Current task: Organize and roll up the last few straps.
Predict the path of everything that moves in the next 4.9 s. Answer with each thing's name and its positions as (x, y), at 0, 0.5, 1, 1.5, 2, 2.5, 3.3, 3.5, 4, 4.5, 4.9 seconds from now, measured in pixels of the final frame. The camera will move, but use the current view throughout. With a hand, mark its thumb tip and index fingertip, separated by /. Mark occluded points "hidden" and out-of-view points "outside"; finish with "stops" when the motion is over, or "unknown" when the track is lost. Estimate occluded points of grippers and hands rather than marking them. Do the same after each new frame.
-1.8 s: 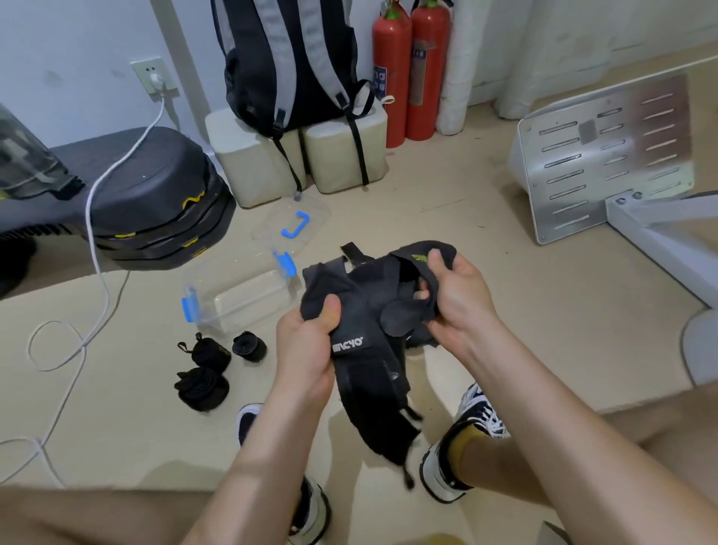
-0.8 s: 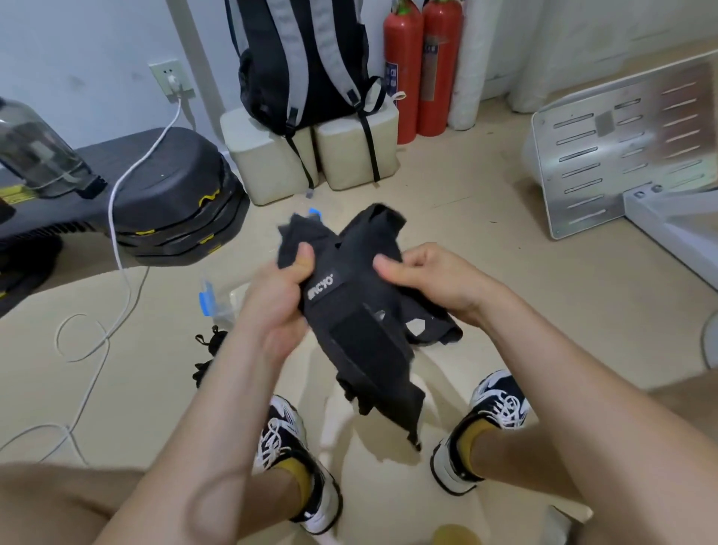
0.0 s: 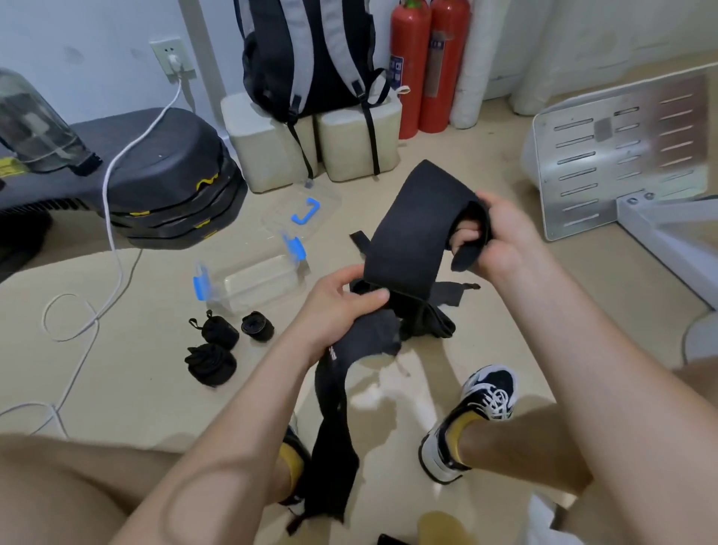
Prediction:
black wrist wrap with white logo: (334, 405) (357, 371) (366, 337) (331, 357) (335, 323) (315, 333) (344, 212) (329, 159) (312, 166) (316, 157) (280, 159)
second black wrist wrap with white logo: (415, 230) (399, 309) (402, 331) (399, 275) (415, 306) (382, 275) (424, 255) (391, 223) (360, 202) (368, 215) (345, 218)
left hand: (386, 297)/(386, 274) (362, 260)/(361, 276) (347, 251)/(353, 265) (365, 254)/(382, 281) (361, 216)/(364, 232) (319, 203)/(336, 236) (316, 147)/(322, 125) (302, 115)/(289, 60) (297, 98)/(294, 56) (322, 109)/(349, 127) (233, 62)/(269, 70)
right hand: (461, 204)/(471, 206) (410, 281)/(406, 300) (374, 305)/(396, 333) (403, 243)/(399, 260) (414, 257)/(419, 258) (388, 262)/(377, 277) (399, 121)/(380, 119) (382, 90)/(364, 90) (331, 124)/(314, 119) (330, 116)/(323, 117) (312, 152)/(300, 152)

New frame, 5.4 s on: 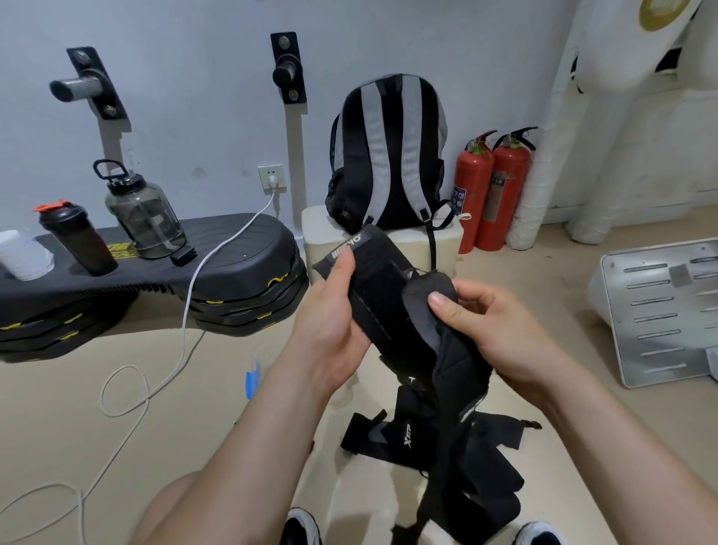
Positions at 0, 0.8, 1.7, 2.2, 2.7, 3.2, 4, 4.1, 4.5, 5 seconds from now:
black wrist wrap with white logo: (379, 303) (380, 274) (376, 265) (371, 259) (376, 258) (451, 285) (388, 268) (386, 278) (440, 327) (432, 352)
second black wrist wrap with white logo: (454, 376) (417, 400) (417, 389) (403, 390) (395, 379) (400, 383) (405, 367) (399, 378) (424, 405) (433, 426)
left hand: (346, 253)/(384, 257) (354, 240)/(374, 261) (382, 287)/(387, 262) (370, 285)/(376, 253) (376, 281)/(382, 247) (414, 277)/(419, 303) (393, 266)/(397, 261) (374, 255)/(380, 259) (433, 297)/(443, 305) (452, 317)/(443, 317)
right hand: (428, 297)/(411, 301) (400, 296)/(388, 315) (395, 293)/(397, 333) (388, 315)/(400, 353) (382, 321)/(406, 319) (424, 279)/(410, 275) (404, 289)/(395, 287) (390, 307)/(382, 300) (458, 264)/(448, 268) (463, 277)/(464, 283)

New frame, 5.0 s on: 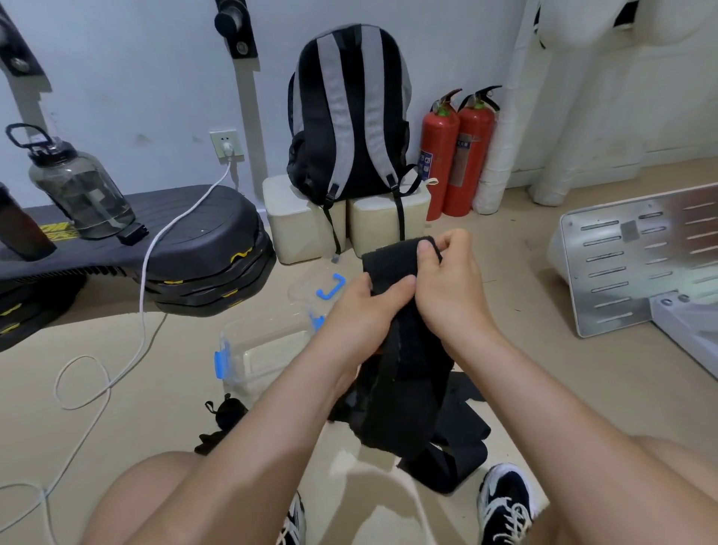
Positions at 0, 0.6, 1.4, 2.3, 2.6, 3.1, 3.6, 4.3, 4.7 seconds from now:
black wrist wrap with white logo: (398, 315) (388, 311) (396, 318) (388, 327) (392, 348) (399, 338) (399, 323) (396, 291) (386, 281)
second black wrist wrap with white logo: (402, 388) (392, 356) (400, 363) (392, 348) (396, 378) (406, 370) (466, 335) (414, 343) (436, 335)
left hand: (418, 277)/(409, 279) (386, 278)/(394, 267) (356, 295)/(383, 245) (366, 262)/(381, 281) (351, 281)/(367, 299) (383, 278)/(385, 291) (383, 335)/(379, 280) (352, 348)/(364, 336) (332, 321)/(329, 322)
right hand: (427, 236)/(429, 243) (388, 272)/(374, 268) (399, 304)/(384, 306) (392, 305)/(376, 294) (383, 290)/(377, 298) (394, 284)/(380, 288) (446, 263)/(455, 253) (457, 245)/(428, 232) (445, 259)/(436, 227)

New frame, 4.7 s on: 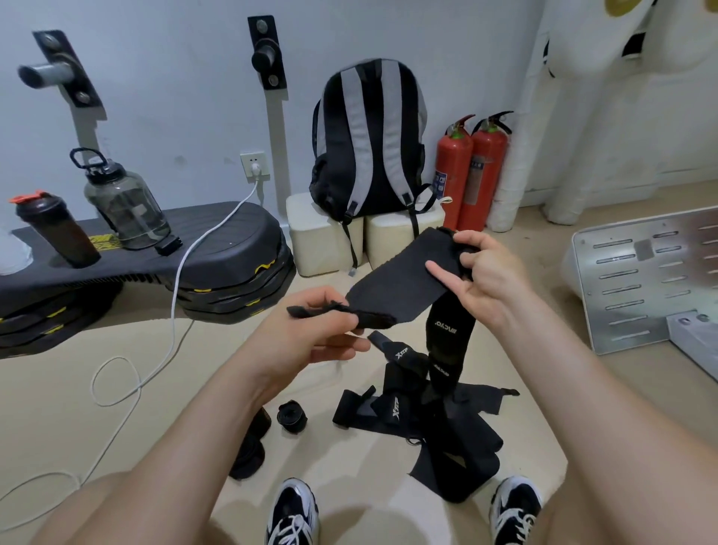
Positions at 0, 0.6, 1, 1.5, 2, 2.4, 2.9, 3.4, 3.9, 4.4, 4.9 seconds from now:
black wrist wrap with white logo: (402, 287) (384, 288) (386, 271) (394, 307) (380, 284) (379, 280) (390, 276) (403, 316) (389, 307) (388, 497) (405, 535)
second black wrist wrap with white logo: (447, 337) (442, 344) (423, 348) (440, 358) (426, 347) (436, 345) (433, 351) (436, 362) (395, 332) (378, 403) (384, 426)
left hand: (355, 319)/(352, 319) (352, 329)/(335, 323) (354, 323)/(368, 295) (363, 325)/(366, 321) (357, 317)/(357, 313) (350, 298)/(339, 289) (362, 295)/(337, 281) (381, 338)/(340, 341) (383, 362)/(388, 356) outside/(385, 537) outside
right hand: (455, 269)/(447, 240) (391, 276)/(429, 219) (358, 316)/(404, 227) (434, 283)/(409, 255) (388, 284)/(410, 238) (383, 284)/(428, 223) (366, 300)/(416, 228) (434, 270)/(416, 264) (390, 249)/(374, 245) (389, 462)/(383, 464) (406, 513)/(406, 500)

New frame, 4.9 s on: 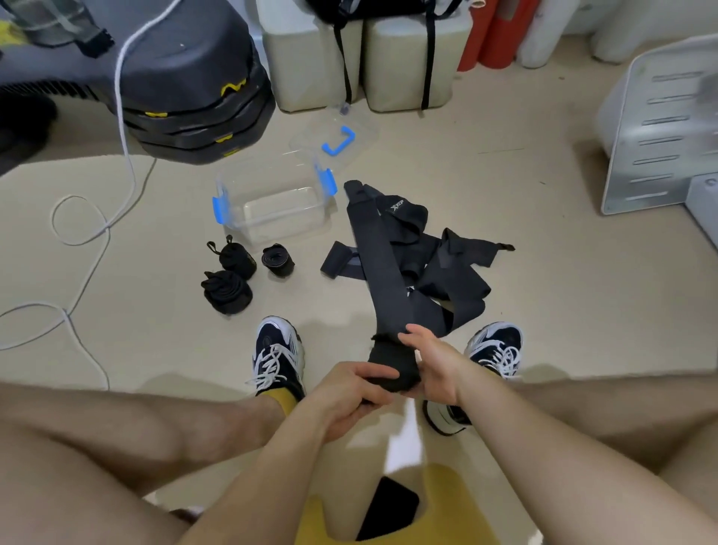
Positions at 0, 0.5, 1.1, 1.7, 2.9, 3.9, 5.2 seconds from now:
black wrist wrap with white logo: (393, 357) (398, 363) (395, 352) (391, 347) (389, 351) (376, 355) (379, 381)
second black wrist wrap with white logo: (378, 264) (384, 273) (382, 265) (382, 262) (377, 268) (365, 281) (367, 292)
left hand: (388, 405)/(399, 377) (399, 393)/(397, 372) (387, 357)/(379, 357) (395, 369)/(392, 358) (384, 348)/(383, 353) (375, 349)/(373, 354) (376, 375)/(368, 378)
right hand: (394, 341)/(394, 332) (407, 376)/(403, 375) (402, 360)/(403, 361) (408, 350)/(404, 340) (396, 348)/(398, 362) (384, 358)/(381, 364) (383, 364)/(396, 359)

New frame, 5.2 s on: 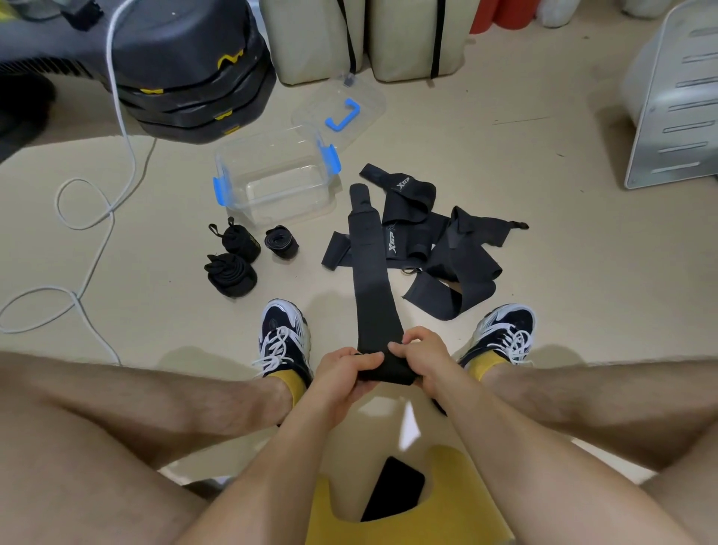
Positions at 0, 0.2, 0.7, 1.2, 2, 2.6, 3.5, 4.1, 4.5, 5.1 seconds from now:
black wrist wrap with white logo: (384, 365) (382, 365) (385, 363) (383, 351) (379, 351) (380, 350) (378, 343) (385, 220) (408, 208) (390, 208)
second black wrist wrap with white logo: (371, 275) (372, 277) (373, 275) (371, 273) (369, 274) (369, 275) (372, 270) (405, 229) (431, 270) (412, 286)
left hand: (381, 360)/(372, 363) (374, 361)/(361, 357) (377, 353)/(383, 359) (372, 339)/(374, 351) (372, 335)/(371, 346) (374, 336)/(375, 332) (365, 327)/(370, 335) (386, 199)/(384, 215) (392, 168)/(407, 198) (376, 172)/(373, 184)
right hand: (389, 348)/(402, 344) (397, 352)/(387, 347) (374, 352)/(374, 356) (387, 332)/(380, 347) (387, 338)/(402, 321) (392, 340)/(383, 334) (380, 333)/(377, 345) (399, 197)/(378, 215) (404, 190)/(409, 220) (408, 171)/(392, 175)

